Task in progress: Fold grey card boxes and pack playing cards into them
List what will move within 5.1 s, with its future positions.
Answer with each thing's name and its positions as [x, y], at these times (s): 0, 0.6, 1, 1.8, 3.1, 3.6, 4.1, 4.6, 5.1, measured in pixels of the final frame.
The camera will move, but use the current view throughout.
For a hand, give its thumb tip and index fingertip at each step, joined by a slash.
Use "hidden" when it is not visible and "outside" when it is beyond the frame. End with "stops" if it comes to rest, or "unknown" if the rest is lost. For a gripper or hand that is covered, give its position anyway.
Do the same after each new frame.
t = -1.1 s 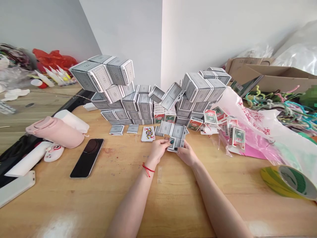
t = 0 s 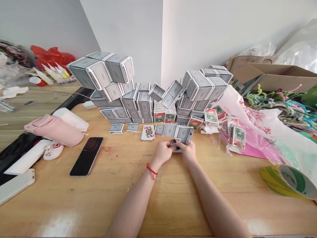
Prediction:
partly folded grey card box: [178, 135] [172, 136] [170, 138] [169, 137] [179, 132] [180, 131] [181, 131] [174, 136] [175, 143]
queen playing card: [148, 132] [148, 132] [148, 132] [148, 132] [149, 130] [150, 130] [165, 134] [162, 137] [161, 135]
left hand: [177, 147]/[175, 150] [170, 141]/[173, 143] [170, 144]/[170, 143] [171, 141]/[168, 144] [156, 137]/[153, 129] [147, 133]/[150, 131] [161, 137]/[163, 134] [162, 136]/[156, 125] [161, 136]/[159, 131]
right hand: [176, 141]/[177, 140] [173, 144]/[170, 142] [169, 152]/[169, 146] [168, 150]/[170, 141] [180, 138]/[180, 135] [184, 135]/[183, 135] [183, 138]/[187, 131] [178, 141]/[182, 131] [181, 137]/[185, 138]

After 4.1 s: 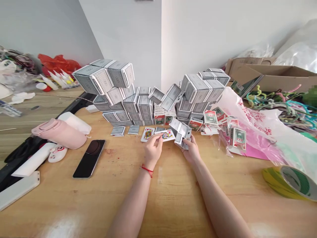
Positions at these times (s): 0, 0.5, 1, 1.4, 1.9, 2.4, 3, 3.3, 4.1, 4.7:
partly folded grey card box: [181, 133] [174, 138] [175, 145] [177, 142] [180, 141] [178, 141] [175, 142] [174, 143] [172, 153] [172, 156]
queen playing card: [165, 136] [162, 139] [161, 137] [160, 134] [162, 135] [162, 136] [161, 137] [161, 137] [162, 142] [162, 144]
left hand: [162, 139]/[163, 136] [162, 138]/[156, 127] [162, 138]/[159, 133] [160, 137]/[158, 134] [162, 138]/[161, 135] [162, 138]/[161, 136] [162, 140]/[162, 135] [162, 140]/[163, 132] [163, 143]/[164, 137] [164, 142]/[165, 139]
right hand: [183, 139]/[187, 132] [178, 142]/[182, 132] [181, 139]/[185, 139] [183, 139]/[182, 137] [183, 140]/[181, 134] [183, 140]/[182, 134] [181, 140]/[181, 133] [180, 140]/[179, 132] [178, 141]/[177, 139] [178, 142]/[175, 141]

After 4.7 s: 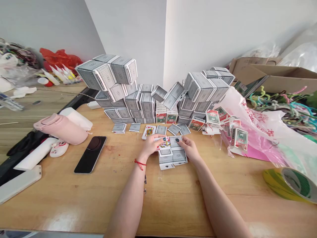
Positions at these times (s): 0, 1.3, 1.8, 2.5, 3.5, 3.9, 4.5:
left hand: [165, 140]/[166, 138] [167, 139]/[167, 139] [168, 140]/[169, 139] [166, 141]/[162, 145] [169, 143]/[162, 147] [168, 143]/[162, 148] [169, 142]/[173, 138]
right hand: [179, 141]/[176, 139] [175, 145]/[174, 142] [174, 147]/[174, 143] [177, 143]/[178, 138] [176, 145]/[177, 141] stops

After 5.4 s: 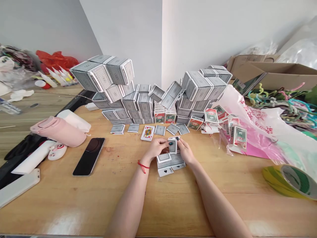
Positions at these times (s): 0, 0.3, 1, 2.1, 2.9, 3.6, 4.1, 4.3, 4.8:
left hand: [172, 143]/[172, 146] [172, 142]/[169, 146] [172, 148]/[169, 146] [173, 152]/[171, 150] [170, 143]/[167, 152] [154, 136]/[146, 126] [152, 136]/[147, 127] [153, 136]/[152, 130] [149, 136]/[153, 131]
right hand: [177, 139]/[173, 144] [170, 147]/[170, 141] [173, 143]/[172, 143] [173, 143]/[173, 144] [173, 143]/[170, 143] [176, 139]/[173, 138] stops

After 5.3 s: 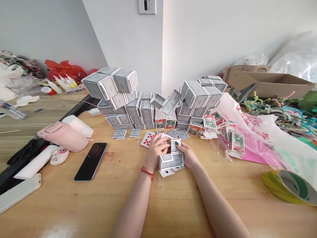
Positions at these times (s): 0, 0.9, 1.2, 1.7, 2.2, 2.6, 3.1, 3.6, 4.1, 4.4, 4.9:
partly folded grey card box: [171, 160] [166, 151] [165, 152] [165, 152] [164, 154] [164, 155] stops
queen playing card: [175, 145] [166, 140] [167, 141] [166, 141] [167, 143] [168, 145] stops
red jack playing card: [166, 137] [179, 138] [182, 138] [183, 139] [181, 141] [182, 144] stops
left hand: [167, 147]/[172, 148] [164, 143]/[164, 141] [164, 144]/[164, 141] [164, 144]/[163, 141] [163, 145]/[163, 140] [164, 146]/[166, 141] [164, 147]/[167, 143] stops
right hand: [177, 145]/[174, 144] [183, 141]/[185, 136] [186, 140]/[186, 141] [187, 140]/[188, 140] [183, 142]/[183, 140] [185, 144]/[186, 145] [186, 144]/[186, 146] [185, 144]/[186, 146] [183, 146]/[184, 144] stops

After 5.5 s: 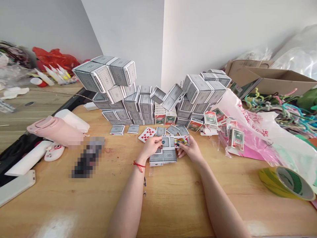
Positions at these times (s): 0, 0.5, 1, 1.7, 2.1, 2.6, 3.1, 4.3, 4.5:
partly folded grey card box: [163, 152] [163, 151] [163, 152] [173, 133] [169, 133] [166, 133] [165, 136] stops
red jack playing card: [181, 141] [181, 140] [181, 141] [189, 145] [184, 145] [183, 143] [183, 144] [191, 140] [186, 141]
left hand: [165, 143]/[168, 140] [165, 142]/[167, 138] [165, 143]/[168, 140] [161, 136]/[161, 127] [164, 141]/[162, 132] [162, 139]/[164, 134] [163, 143]/[166, 138] [163, 141]/[164, 137] [163, 141]/[163, 138]
right hand: [179, 143]/[182, 140] [178, 143]/[184, 140] [177, 144]/[182, 141] [191, 145]/[192, 146] [190, 141]/[187, 139] [183, 143]/[182, 138] [183, 144]/[181, 139] [189, 140]/[190, 138] [187, 140]/[187, 137]

